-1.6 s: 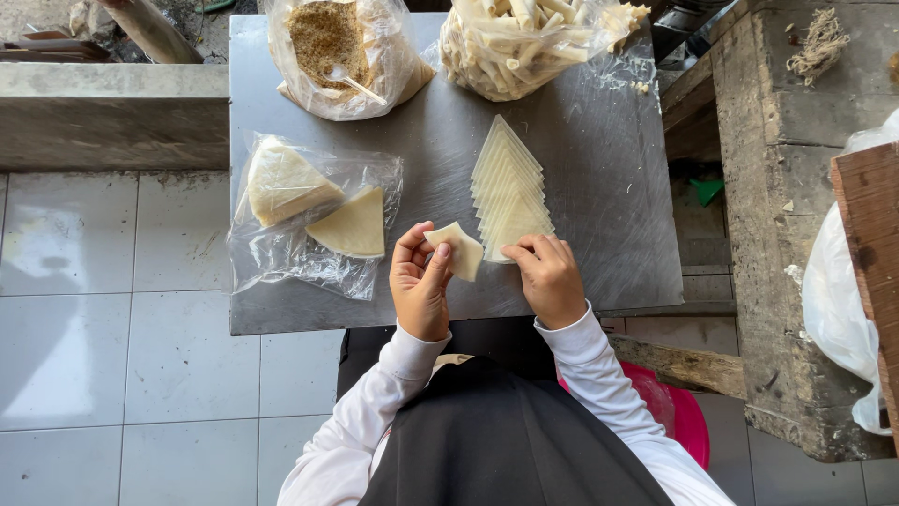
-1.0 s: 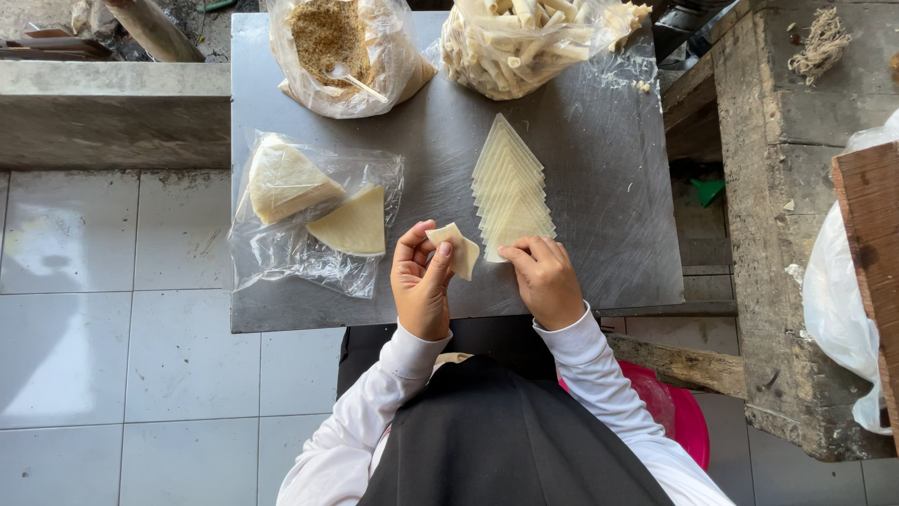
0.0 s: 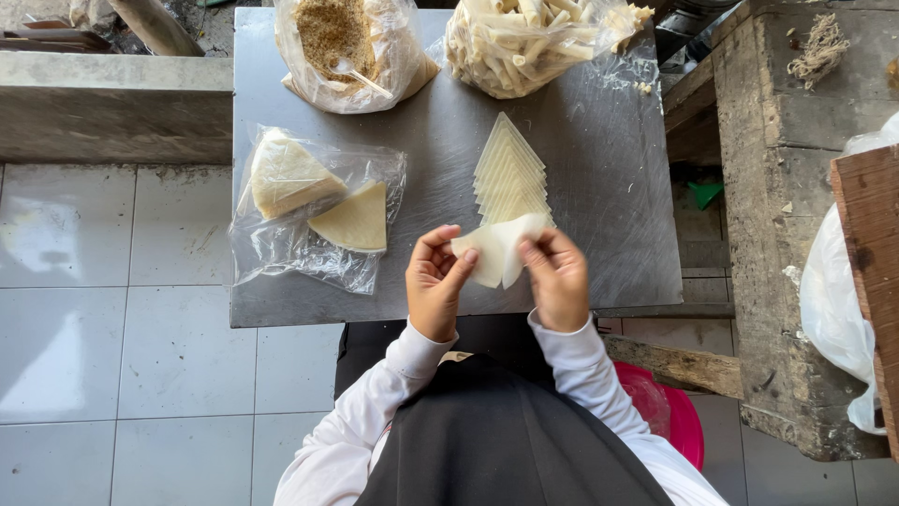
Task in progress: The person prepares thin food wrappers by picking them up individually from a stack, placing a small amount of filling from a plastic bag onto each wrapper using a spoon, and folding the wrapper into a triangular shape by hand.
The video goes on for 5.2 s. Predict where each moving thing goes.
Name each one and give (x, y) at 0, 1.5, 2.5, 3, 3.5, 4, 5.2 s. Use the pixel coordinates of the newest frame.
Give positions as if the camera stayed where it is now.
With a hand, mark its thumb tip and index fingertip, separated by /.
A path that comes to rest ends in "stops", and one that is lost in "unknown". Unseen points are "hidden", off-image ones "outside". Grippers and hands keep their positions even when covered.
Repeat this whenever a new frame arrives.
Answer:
thin triangular wrapper: (479, 253) (463, 249) (521, 263) (525, 252) stops
left hand: (470, 255)/(455, 230) (460, 250)/(448, 226) (506, 272)/(498, 247) (510, 257)/(481, 212) (505, 261)/(477, 216) (505, 259)/(476, 214) (541, 238)/(484, 169)
right hand: (526, 245)/(522, 233) (514, 275)/(512, 251) (536, 250)/(545, 239) (661, 134)/(649, 109) (626, 38)/(617, 31) (620, 40)/(612, 40) (562, 228)/(526, 211)

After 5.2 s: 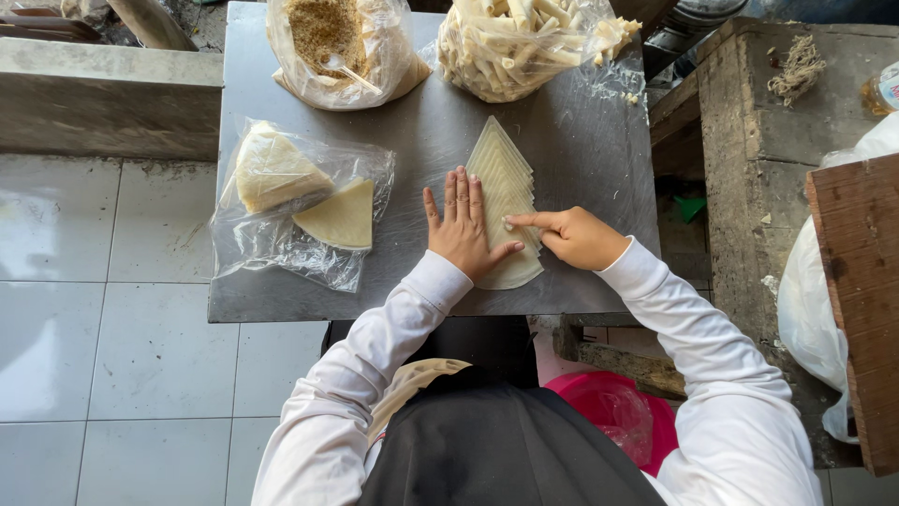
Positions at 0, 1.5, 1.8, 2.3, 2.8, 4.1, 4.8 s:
right hand: (543, 237)/(508, 219) (530, 187)/(492, 193) (526, 163)/(489, 165) (631, 81)/(606, 59) (622, 74)/(600, 69) (528, 169)/(494, 170) (523, 130)/(485, 129)

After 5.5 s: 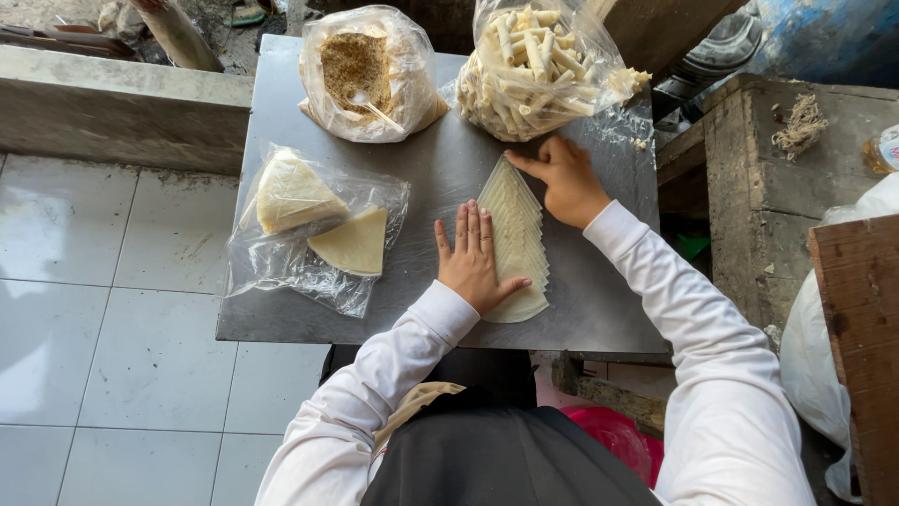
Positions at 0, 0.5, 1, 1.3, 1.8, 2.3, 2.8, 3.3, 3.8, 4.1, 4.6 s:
thin triangular wrapper: (515, 298) (515, 298) (515, 298) (515, 298) (515, 298) (500, 303) (501, 288) (569, 269) (534, 238) (494, 248) (431, 263)
left hand: (531, 282)/(480, 212) (531, 281)/(481, 213) (531, 281)/(481, 212) (532, 285)/(481, 212) (472, 293)/(476, 254) (475, 309)/(478, 282) (491, 309)/(487, 273) (482, 297)/(495, 274) (417, 285)/(412, 257) (362, 282)/(354, 257) (380, 297)/(369, 265)
right hand: (549, 178)/(510, 162) (541, 160)/(506, 150) (539, 172)/(503, 158) (562, 177)/(531, 171) (513, 321)/(520, 280) (485, 324)/(498, 293) (502, 307)/(523, 280) (594, 270)/(616, 242) (556, 231)/(571, 195) (456, 231)/(450, 199) (399, 250)/(409, 213)

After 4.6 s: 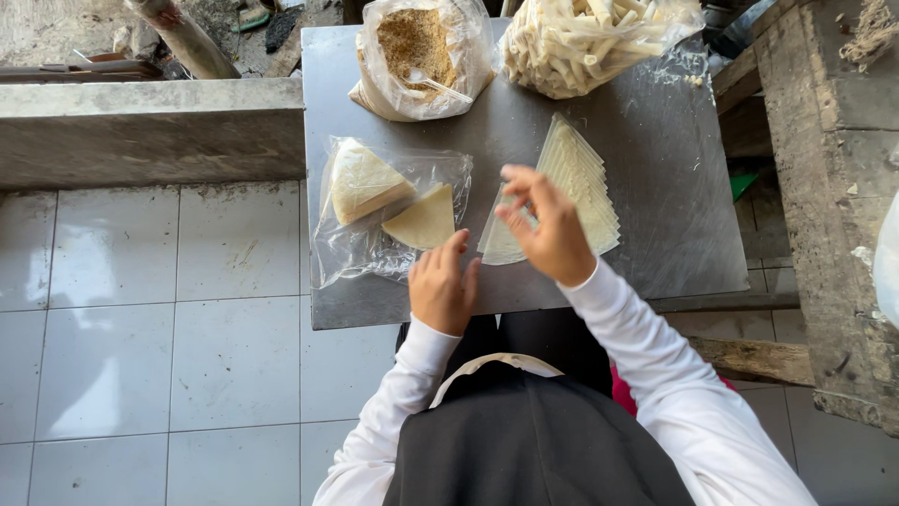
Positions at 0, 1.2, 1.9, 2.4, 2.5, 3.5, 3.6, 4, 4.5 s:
small clear plastic spoon: (435, 86) (427, 53) (430, 57) (475, 79) (497, 78) (546, 223) (547, 226) (574, 211) (431, 66)
left hand: (475, 263)/(462, 232) (489, 248)/(478, 221) (491, 252)/(482, 226) (492, 252)/(481, 226) (493, 251)/(482, 226) (493, 249)/(481, 222) (493, 248)/(482, 221) (496, 246)/(484, 220) (500, 249)/(492, 222)
right hand: (498, 210)/(508, 170) (453, 33)/(445, 13) (470, 25)/(461, 9) (523, 64)/(517, 46) (540, 81)/(534, 63) (577, 217)/(565, 203) (581, 221)/(569, 208) (613, 200)/(604, 186) (485, 85)/(500, 28)

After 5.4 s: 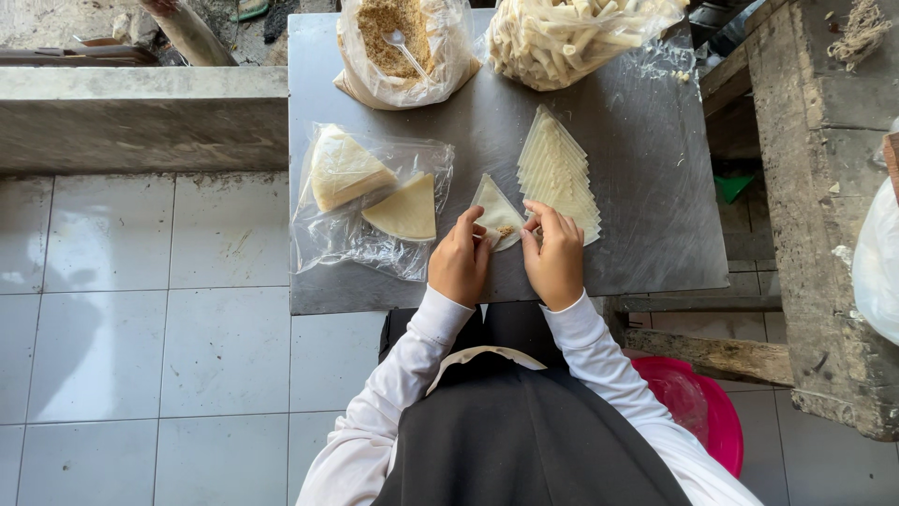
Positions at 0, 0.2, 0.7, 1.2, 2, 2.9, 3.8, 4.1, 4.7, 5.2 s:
thin triangular wrapper: (496, 215) (493, 213) (492, 209) (491, 208) (490, 202) (486, 205) (488, 204) (486, 188) (493, 175) (489, 162)
left hand: (487, 240)/(479, 210) (488, 239)/(479, 209) (491, 247)/(484, 209) (485, 240)/(485, 210) (488, 230)/(485, 201) (484, 218)/(472, 193) (481, 219)/(472, 195) (477, 172)/(448, 134) (491, 163)/(484, 140) (494, 165)/(478, 137)
right hand: (524, 231)/(527, 204) (511, 232)/(512, 203) (508, 242)/(500, 212) (503, 235)/(501, 189) (507, 226)/(498, 193) (496, 213)/(495, 190) (496, 218)/(496, 193) (488, 170)/(502, 132) (625, 245)/(637, 221) (531, 267)/(522, 235)

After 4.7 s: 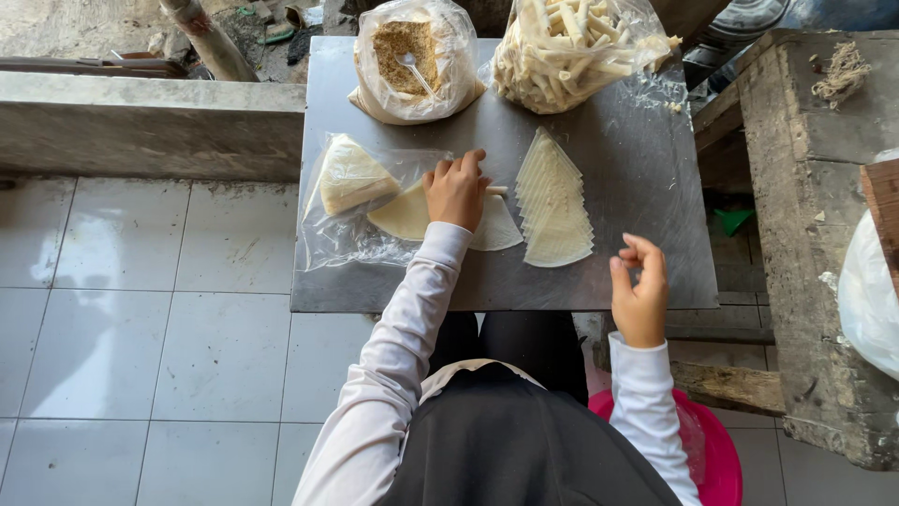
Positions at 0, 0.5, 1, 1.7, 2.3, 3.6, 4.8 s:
thin triangular wrapper: (490, 190) (488, 178) (490, 147) hidden hidden hidden hidden
thin triangular wrapper: (493, 226) (493, 226) (496, 184) (544, 231) (525, 197) (482, 223) (482, 223)
small clear plastic spoon: (417, 73) (417, 73) (417, 73) (417, 73) (417, 73) (411, 67) (414, 47)
left hand: (488, 178)/(482, 156) (491, 180)/(477, 154) (476, 149)/(481, 134) (548, 32)/outside (508, 213)/(501, 197) (468, 236)/(450, 204) (464, 239)/(450, 208)
right hand: (613, 261)/(625, 239) (521, 277)/(513, 246) (516, 219)/(541, 181) (557, 215)/(562, 186) (544, 184)/(554, 151) (418, 80)/(419, 57) (424, 20)/(412, 0)

